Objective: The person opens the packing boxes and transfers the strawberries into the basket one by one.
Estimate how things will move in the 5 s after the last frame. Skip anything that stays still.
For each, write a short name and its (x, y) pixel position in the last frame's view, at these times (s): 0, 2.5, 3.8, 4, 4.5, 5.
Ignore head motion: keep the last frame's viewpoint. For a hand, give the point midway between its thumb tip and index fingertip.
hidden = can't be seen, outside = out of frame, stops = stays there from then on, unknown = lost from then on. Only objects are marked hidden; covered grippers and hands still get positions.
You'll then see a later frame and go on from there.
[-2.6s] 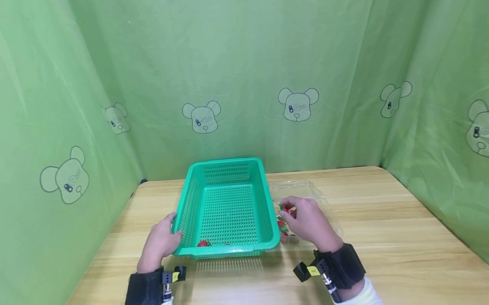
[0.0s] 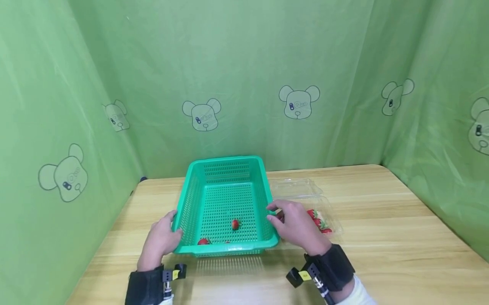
red strawberry: hidden hidden (287, 223) (288, 220) (291, 216) (291, 214)

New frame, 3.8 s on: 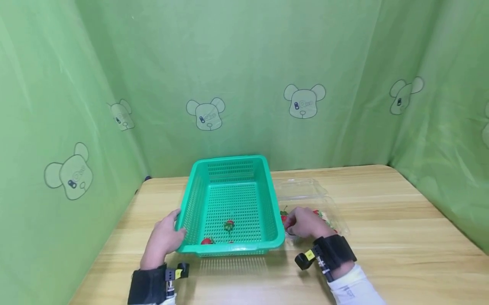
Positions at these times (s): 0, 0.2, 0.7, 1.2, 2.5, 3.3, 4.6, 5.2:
red strawberry: (291, 224) (292, 221) (295, 217) (296, 215) (292, 208) (288, 206) (279, 208) (274, 211)
right hand: (299, 229) (299, 226) (300, 221) (299, 217) (297, 209) (293, 206) (285, 208) (279, 211)

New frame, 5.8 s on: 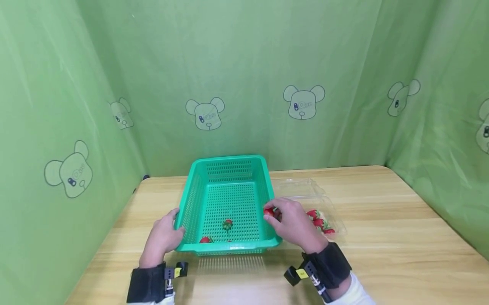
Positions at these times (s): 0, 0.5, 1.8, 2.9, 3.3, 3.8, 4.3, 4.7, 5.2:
red strawberry: (269, 213) (266, 214) (236, 233) stops
right hand: (276, 212) (273, 214) (292, 204) (290, 214) (291, 216) (291, 216) (293, 223) (297, 227) (297, 224)

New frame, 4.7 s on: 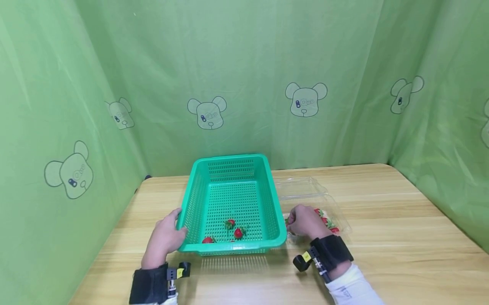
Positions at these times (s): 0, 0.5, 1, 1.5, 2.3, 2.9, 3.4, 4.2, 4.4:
red strawberry: (290, 219) (292, 218) (293, 215) (294, 213) (296, 210) (296, 207) (296, 204) (293, 202) (292, 202)
right hand: (300, 226) (300, 223) (300, 220) (300, 218) (299, 214) (300, 209) (299, 206) stops

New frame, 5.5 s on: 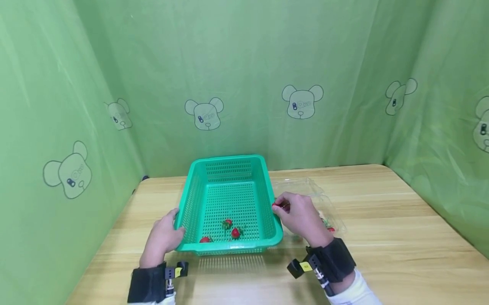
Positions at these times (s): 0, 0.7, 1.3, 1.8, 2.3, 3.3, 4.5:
red strawberry: (279, 205) (271, 208) (253, 234) hidden hidden hidden hidden
right hand: (285, 207) (279, 209) (277, 208) (287, 202) (305, 198) (310, 214) (312, 216)

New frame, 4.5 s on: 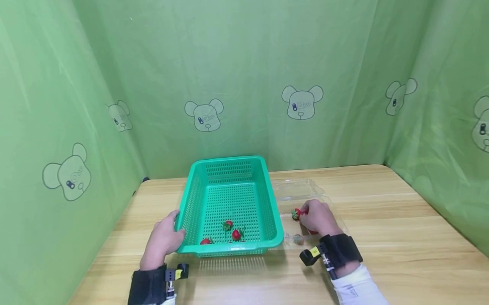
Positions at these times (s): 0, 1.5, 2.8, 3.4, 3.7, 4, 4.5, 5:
red strawberry: (304, 212) (296, 205) (287, 204) (281, 204) (279, 205) (277, 205) (271, 207) (268, 210)
right hand: (313, 216) (304, 203) (295, 202) (289, 204) (288, 204) (286, 204) (280, 207) (276, 210)

